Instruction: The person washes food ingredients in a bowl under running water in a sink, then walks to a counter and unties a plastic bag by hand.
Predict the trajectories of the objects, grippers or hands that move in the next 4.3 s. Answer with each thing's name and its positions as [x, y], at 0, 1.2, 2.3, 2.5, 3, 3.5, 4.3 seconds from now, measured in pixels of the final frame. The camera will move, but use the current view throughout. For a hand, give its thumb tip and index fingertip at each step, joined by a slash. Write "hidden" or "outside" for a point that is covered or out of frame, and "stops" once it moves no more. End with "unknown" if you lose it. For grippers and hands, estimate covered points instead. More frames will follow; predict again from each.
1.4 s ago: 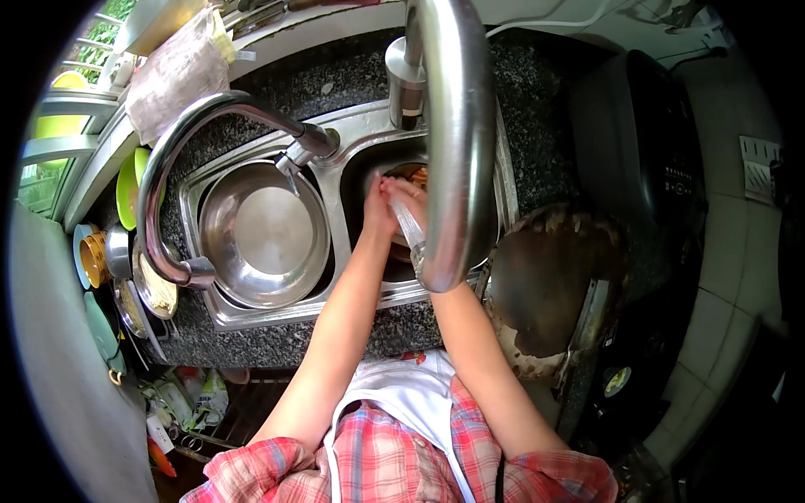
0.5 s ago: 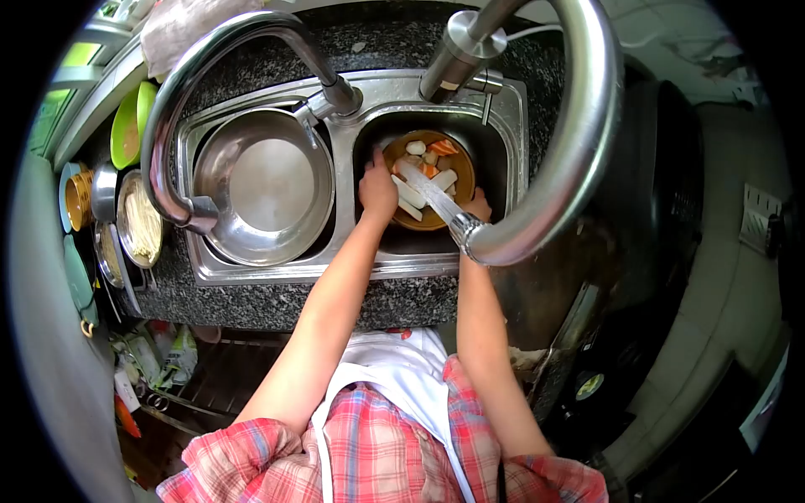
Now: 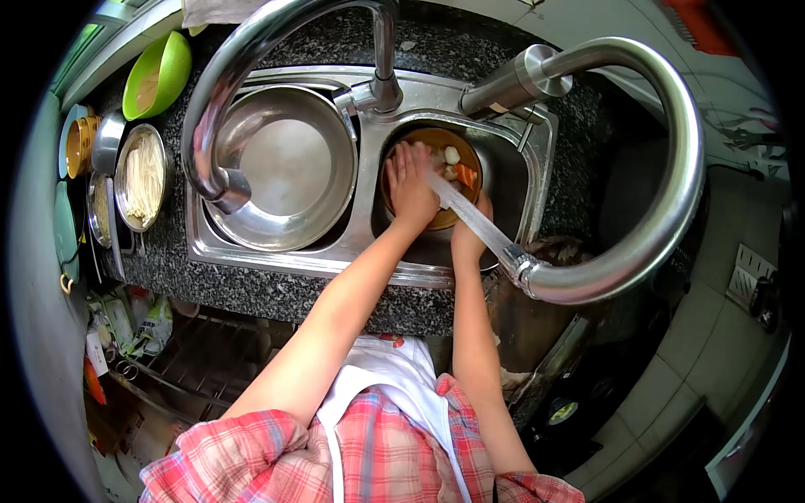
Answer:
fish balls and food sticks: [445, 175] [439, 165] [429, 172] [426, 171] [429, 176] stops
left hand: [437, 181]/[417, 143] [417, 149]/[437, 161] [421, 144]/[424, 156] [415, 151]/[415, 155] [412, 162]/[415, 163] [418, 175]/[423, 157] [416, 152]/[423, 170]
right hand: [469, 201]/[483, 189] [435, 182]/[429, 183] [422, 176]/[431, 164] [425, 170]/[424, 166] [428, 164]/[421, 165] [434, 166]/[436, 147] [442, 150]/[432, 166]

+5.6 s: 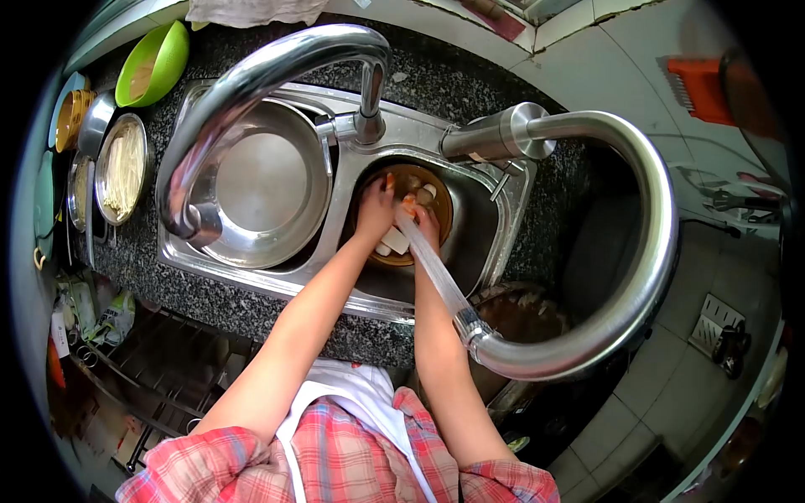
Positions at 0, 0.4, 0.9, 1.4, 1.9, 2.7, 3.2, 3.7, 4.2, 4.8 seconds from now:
yellow-brown ceramic bowl: [404, 214] [404, 214] [404, 214] [404, 214] [404, 214] [402, 214] [403, 218] [403, 213] [415, 220] [421, 231]
fish balls and food sticks: [402, 214] [405, 213] [404, 207] [402, 212] [404, 206] [399, 217] [404, 219] [411, 216] [431, 228] [447, 236]
left hand: [391, 192]/[381, 178] [387, 190]/[389, 194] [388, 223]/[391, 213] [396, 209]/[397, 199] [391, 246]/[397, 202] [391, 268]/[382, 240] [397, 242]/[400, 212] [424, 242]/[436, 200] [442, 250]/[451, 211] [464, 256]/[463, 210]
right hand: [414, 203]/[410, 200] [411, 213]/[431, 207] [421, 226]/[425, 211] [401, 206]/[410, 198] [409, 228]/[412, 204] [513, 191]/[486, 179] [504, 206]/[487, 195] [406, 253]/[410, 239] [426, 265]/[443, 244] [443, 275]/[468, 250]

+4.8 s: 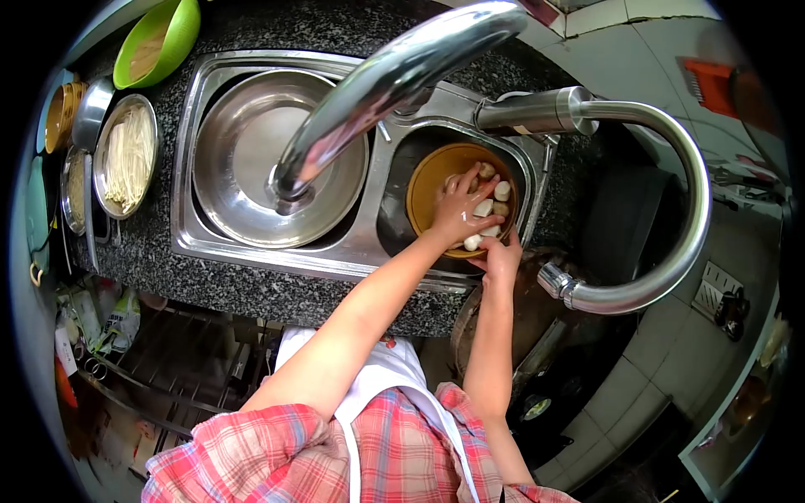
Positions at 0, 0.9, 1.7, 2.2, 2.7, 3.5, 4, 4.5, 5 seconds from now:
yellow-brown ceramic bowl: [462, 200] [488, 211] [501, 213] [493, 212] [503, 219] [480, 239] [454, 258] [238, 262] [121, 288]
fish balls and food sticks: [479, 205] [510, 207] [515, 201] hidden hidden [483, 242] [450, 250] [241, 251] [127, 284]
left hand: [500, 223]/[498, 180] [529, 221]/[518, 175] [529, 216]/[516, 175] [524, 216]/[512, 177] [534, 222]/[522, 181] [485, 289]/[495, 265] [349, 266]/[340, 257] [166, 299]/[180, 292] [122, 322]/[127, 312]
right hand: [484, 242]/[502, 217] [514, 246]/[545, 221] [513, 260]/[553, 227] [500, 261]/[539, 219] [501, 272]/[542, 229] [484, 295]/[488, 271] [472, 315]/[479, 292] [301, 317]/[296, 281] [150, 293]/[147, 260]

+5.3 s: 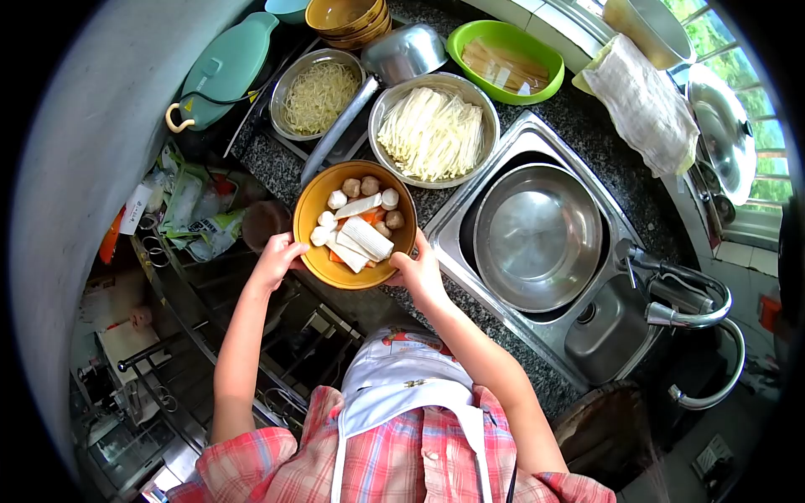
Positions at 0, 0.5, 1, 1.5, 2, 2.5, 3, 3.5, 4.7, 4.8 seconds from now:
yellow-brown ceramic bowl: [355, 224] [353, 216] [354, 217] [354, 217] [354, 217] [354, 217] [354, 217] [354, 216] [344, 203] [344, 203]
fish balls and food sticks: [357, 224] [357, 214] [357, 215] [357, 215] [357, 215] [357, 215] [357, 215] [357, 214] [350, 206] [350, 206]
long-handled steel ladle: [401, 57] [401, 57] [401, 57] [399, 50] outside outside outside stops
left hand: [306, 244]/[314, 241] [303, 228]/[311, 221] [312, 148]/[297, 149] [324, 129]/[309, 129] [264, 51]/[249, 54] [288, 28]/[273, 34] [282, 233]/[268, 229] [304, 251]/[316, 245] [548, 399]/[557, 371] [526, 439]/[536, 430]
right hand: [392, 259]/[400, 229] [485, 265]/[473, 235] [479, 192]/[476, 183] [502, 278]/[505, 268] [502, 295]/[508, 283] [513, 304]/[519, 295] [491, 247]/[496, 235] [474, 168]/[466, 161] [603, 399]/[620, 381] [595, 414]/[606, 391]

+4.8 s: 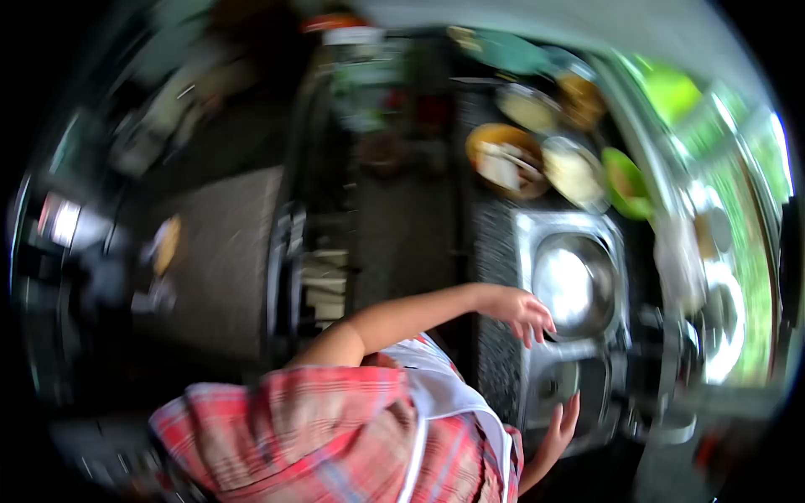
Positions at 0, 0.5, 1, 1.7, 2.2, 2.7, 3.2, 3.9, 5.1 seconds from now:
knotted clear plastic bag with dark contents: hidden [159, 298] [159, 298] [195, 288] [225, 296] [231, 300] [229, 303] [232, 304] [226, 295]
left hand: [545, 327]/[545, 339] [320, 404]/[330, 387] [153, 320]/[156, 326] [170, 289]/[166, 293] [202, 299]/[198, 297] [204, 299]/[197, 294] [202, 296]/[198, 296] [214, 300]/[209, 299] [208, 291]/[200, 290]
right hand: [560, 407]/[576, 394] [354, 368]/[349, 357] [310, 271]/[308, 267] [163, 284]/[156, 284] [198, 295]/[189, 292] [201, 290]/[206, 290] [203, 293]/[205, 290] [210, 294]/[206, 289] [205, 282]/[200, 281]

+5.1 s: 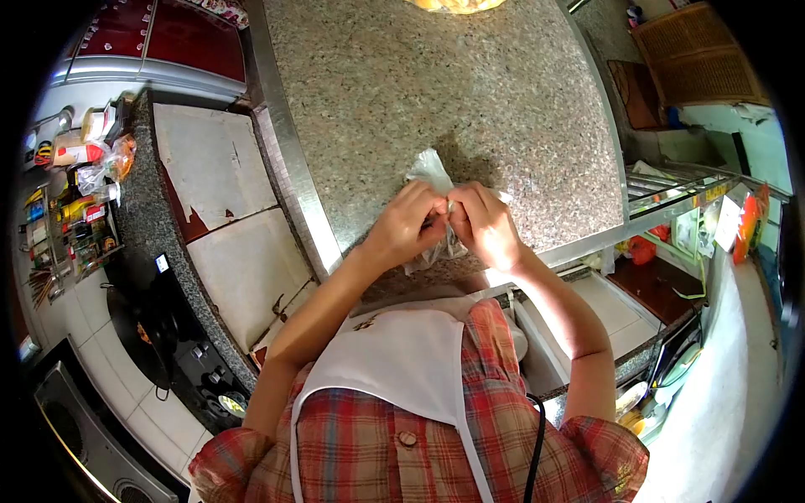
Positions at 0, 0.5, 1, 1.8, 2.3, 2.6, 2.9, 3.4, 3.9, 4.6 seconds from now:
left hand: [441, 219]/[440, 210] [437, 216]/[440, 200] [432, 205]/[436, 193] [442, 228]/[444, 218] [431, 241]/[436, 228] [425, 235]/[428, 227] [423, 240]/[427, 223] [417, 224]/[421, 221] [402, 230]/[391, 226] [432, 240]/[417, 254]
right hand: [457, 206]/[456, 199] [456, 202]/[451, 194] [444, 208]/[441, 192] [456, 219]/[458, 212] [446, 249]/[444, 226] [445, 240]/[445, 227] [445, 243]/[442, 223] [419, 240]/[431, 221] [428, 250]/[435, 235] [433, 241]/[442, 236]

